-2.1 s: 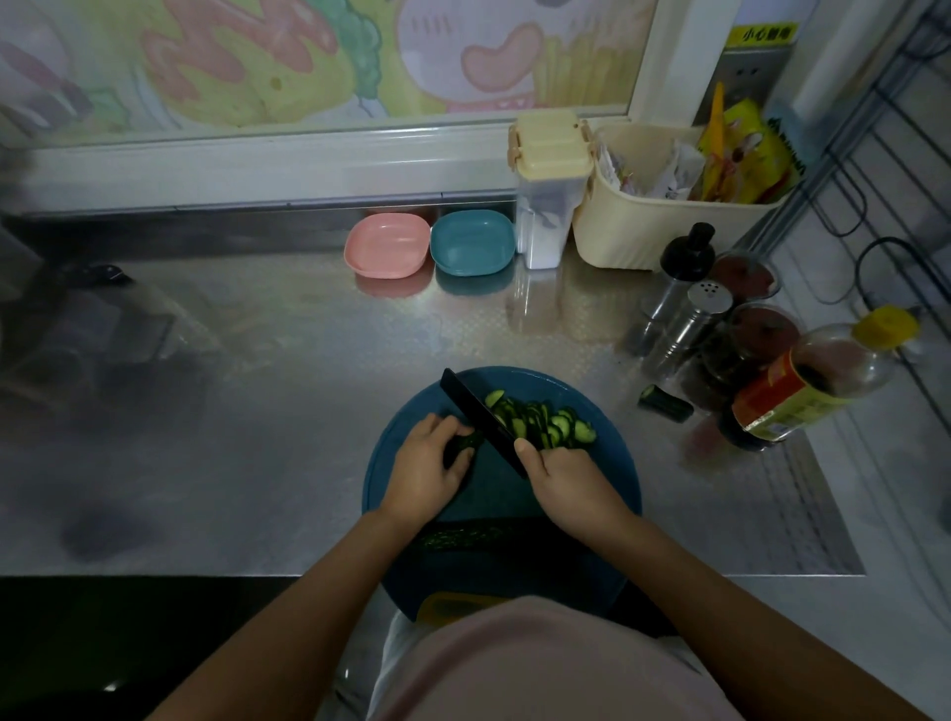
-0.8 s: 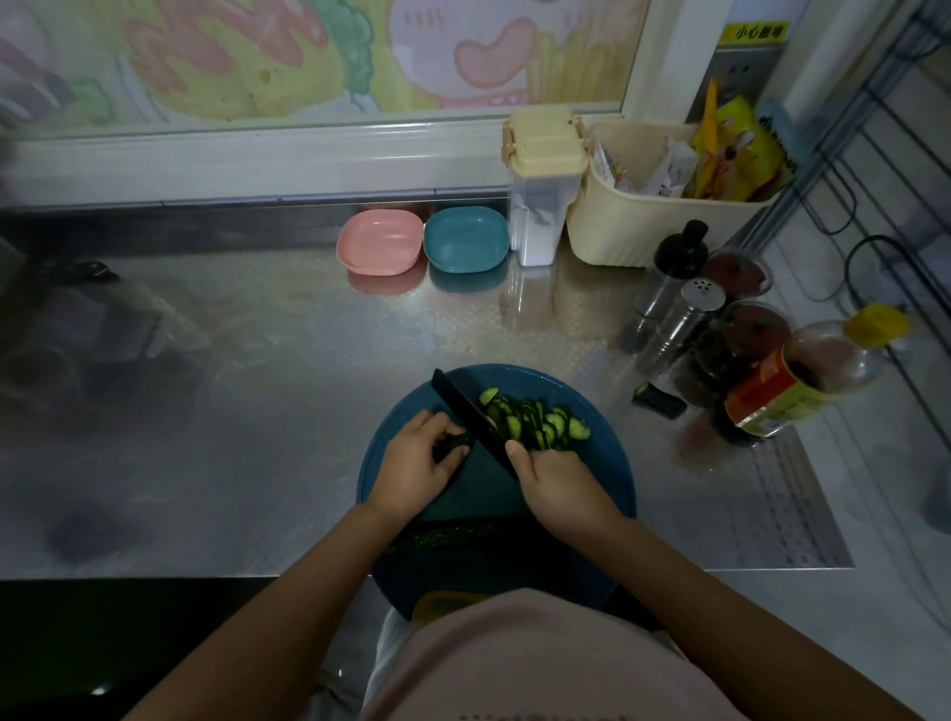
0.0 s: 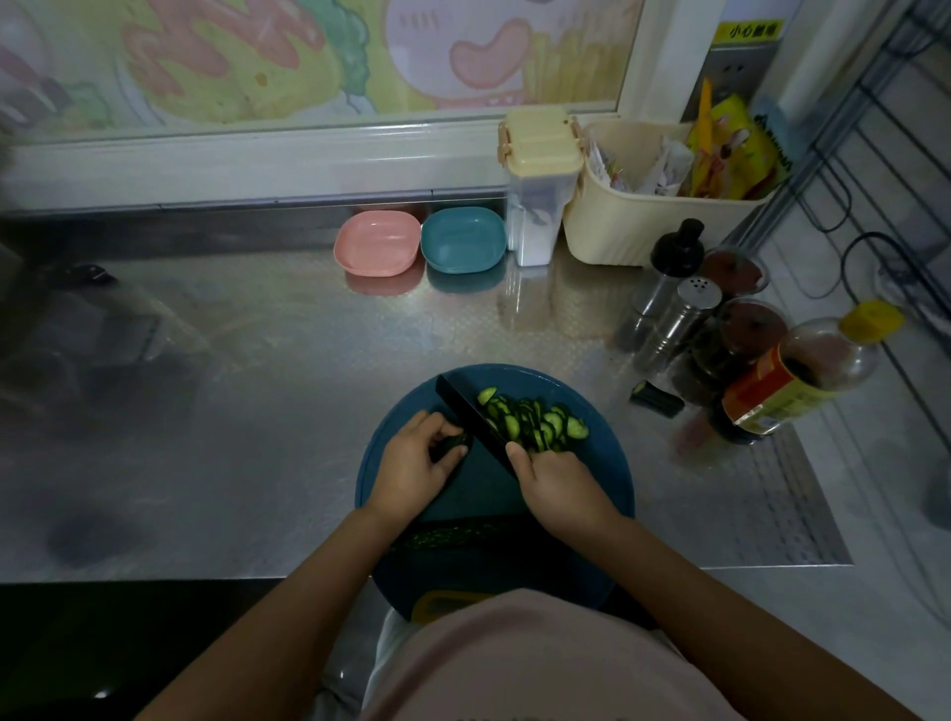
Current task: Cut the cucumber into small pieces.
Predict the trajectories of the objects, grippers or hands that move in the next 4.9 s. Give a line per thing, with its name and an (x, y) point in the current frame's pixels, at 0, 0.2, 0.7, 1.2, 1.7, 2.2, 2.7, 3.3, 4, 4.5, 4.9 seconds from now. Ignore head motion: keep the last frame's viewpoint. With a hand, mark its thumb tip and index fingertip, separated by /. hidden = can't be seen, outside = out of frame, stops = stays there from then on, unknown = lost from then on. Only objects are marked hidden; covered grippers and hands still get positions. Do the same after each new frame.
black kitchen knife: (477, 422) (471, 421) (468, 427) (474, 423) (468, 430) (475, 425) (468, 430) (471, 434) (470, 437) (467, 433) (462, 436)
short cucumber piece: (450, 444) (448, 445) (445, 449) (446, 446) (445, 448) (443, 447) (441, 451) (438, 454) stops

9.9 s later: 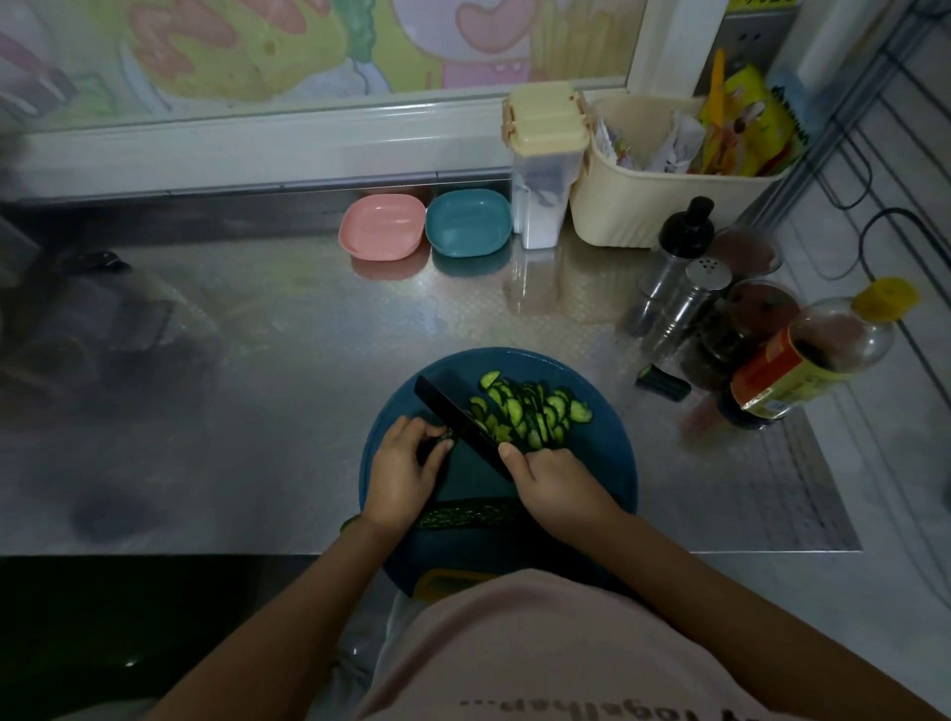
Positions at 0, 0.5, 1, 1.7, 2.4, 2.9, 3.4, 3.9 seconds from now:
black kitchen knife: (462, 424) (455, 427) (492, 416) (473, 418) (470, 418) stops
right hand: (502, 440)/(532, 497) (493, 437)/(518, 497) (527, 430)/(551, 489) (510, 434)/(541, 493) (506, 431)/(529, 487) (502, 433)/(532, 491) (498, 429)/(521, 487) (503, 434)/(533, 491)

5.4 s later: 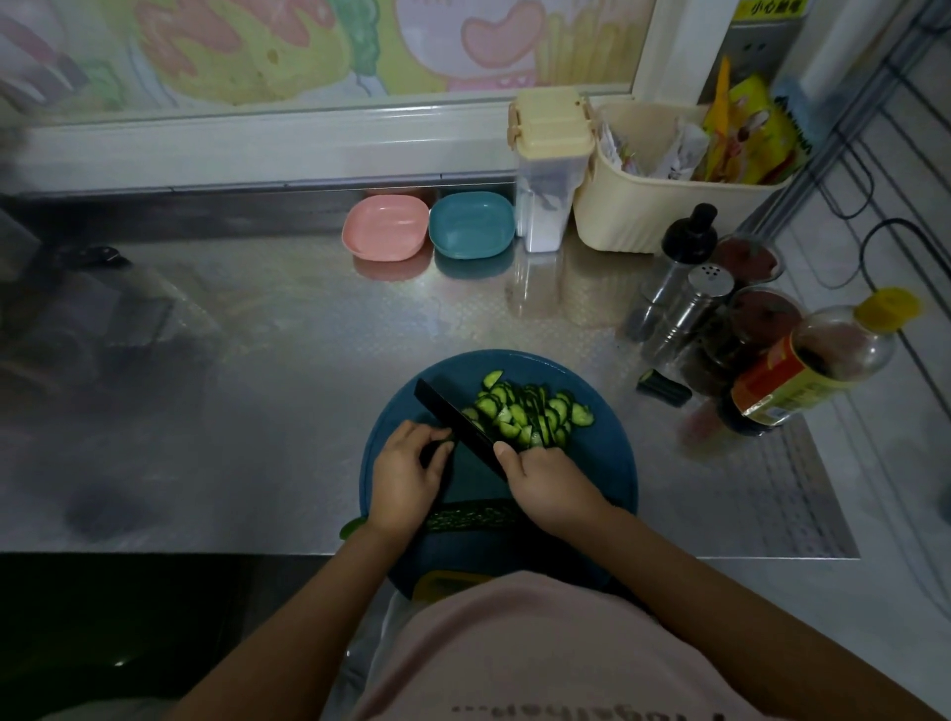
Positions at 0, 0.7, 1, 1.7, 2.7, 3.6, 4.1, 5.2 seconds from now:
left hand: (445, 446)/(446, 437) (445, 446)/(444, 442) (445, 446)/(443, 444) (439, 453)/(441, 441) (441, 453)/(439, 449) (440, 454)/(436, 450) (441, 451)/(433, 443) (441, 454)/(424, 465)

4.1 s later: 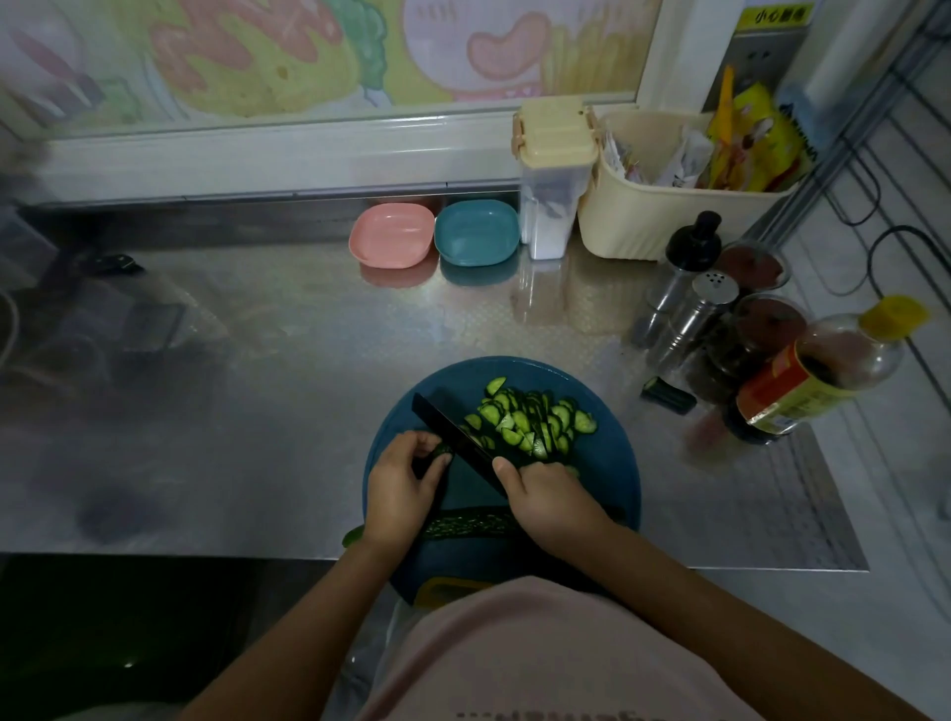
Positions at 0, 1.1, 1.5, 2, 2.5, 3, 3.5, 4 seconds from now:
left hand: (445, 457)/(437, 449) (444, 460)/(427, 471) (444, 460)/(427, 471) (440, 471)/(429, 476) (436, 471)/(425, 476) stops
right hand: (496, 453)/(524, 513) (499, 453)/(530, 509) (499, 452)/(521, 502) (484, 454)/(513, 510) (489, 456)/(522, 512) (483, 458)/(514, 513) (484, 458)/(515, 515) (477, 460)/(507, 512)

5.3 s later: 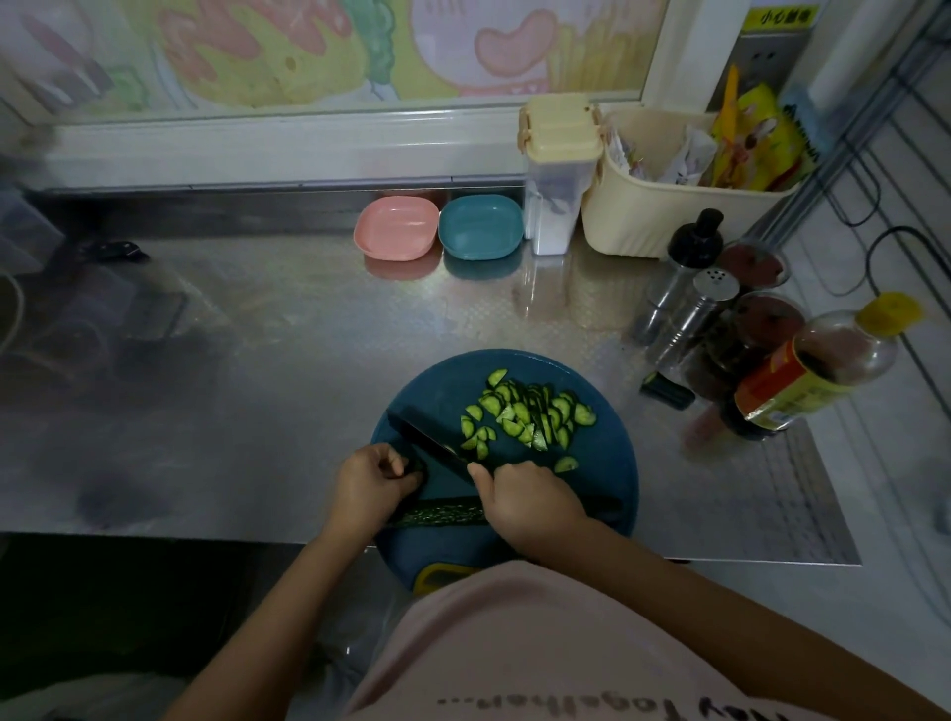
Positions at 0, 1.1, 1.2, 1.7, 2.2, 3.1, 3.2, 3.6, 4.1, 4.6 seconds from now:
black kitchen knife: (432, 444) (545, 400) (546, 397) (564, 409) (576, 418) (436, 401) stops
short cucumber piece: (409, 470) hidden hidden hidden hidden (421, 433) (422, 431) (422, 434) stops
left hand: (417, 476)/(397, 480) (477, 422)/(461, 339) (526, 459)/(528, 349) (529, 462)/(558, 373) (527, 444)/(521, 354) (425, 442)/(421, 425) (428, 439)/(428, 422) stops
right hand: (468, 459)/(506, 508) (543, 412)/(582, 416) (548, 415)/(582, 406) (561, 432)/(595, 419) (622, 452)/(657, 447) (465, 427)/(486, 477) (464, 431)/(483, 482) (464, 427)/(482, 481) stops

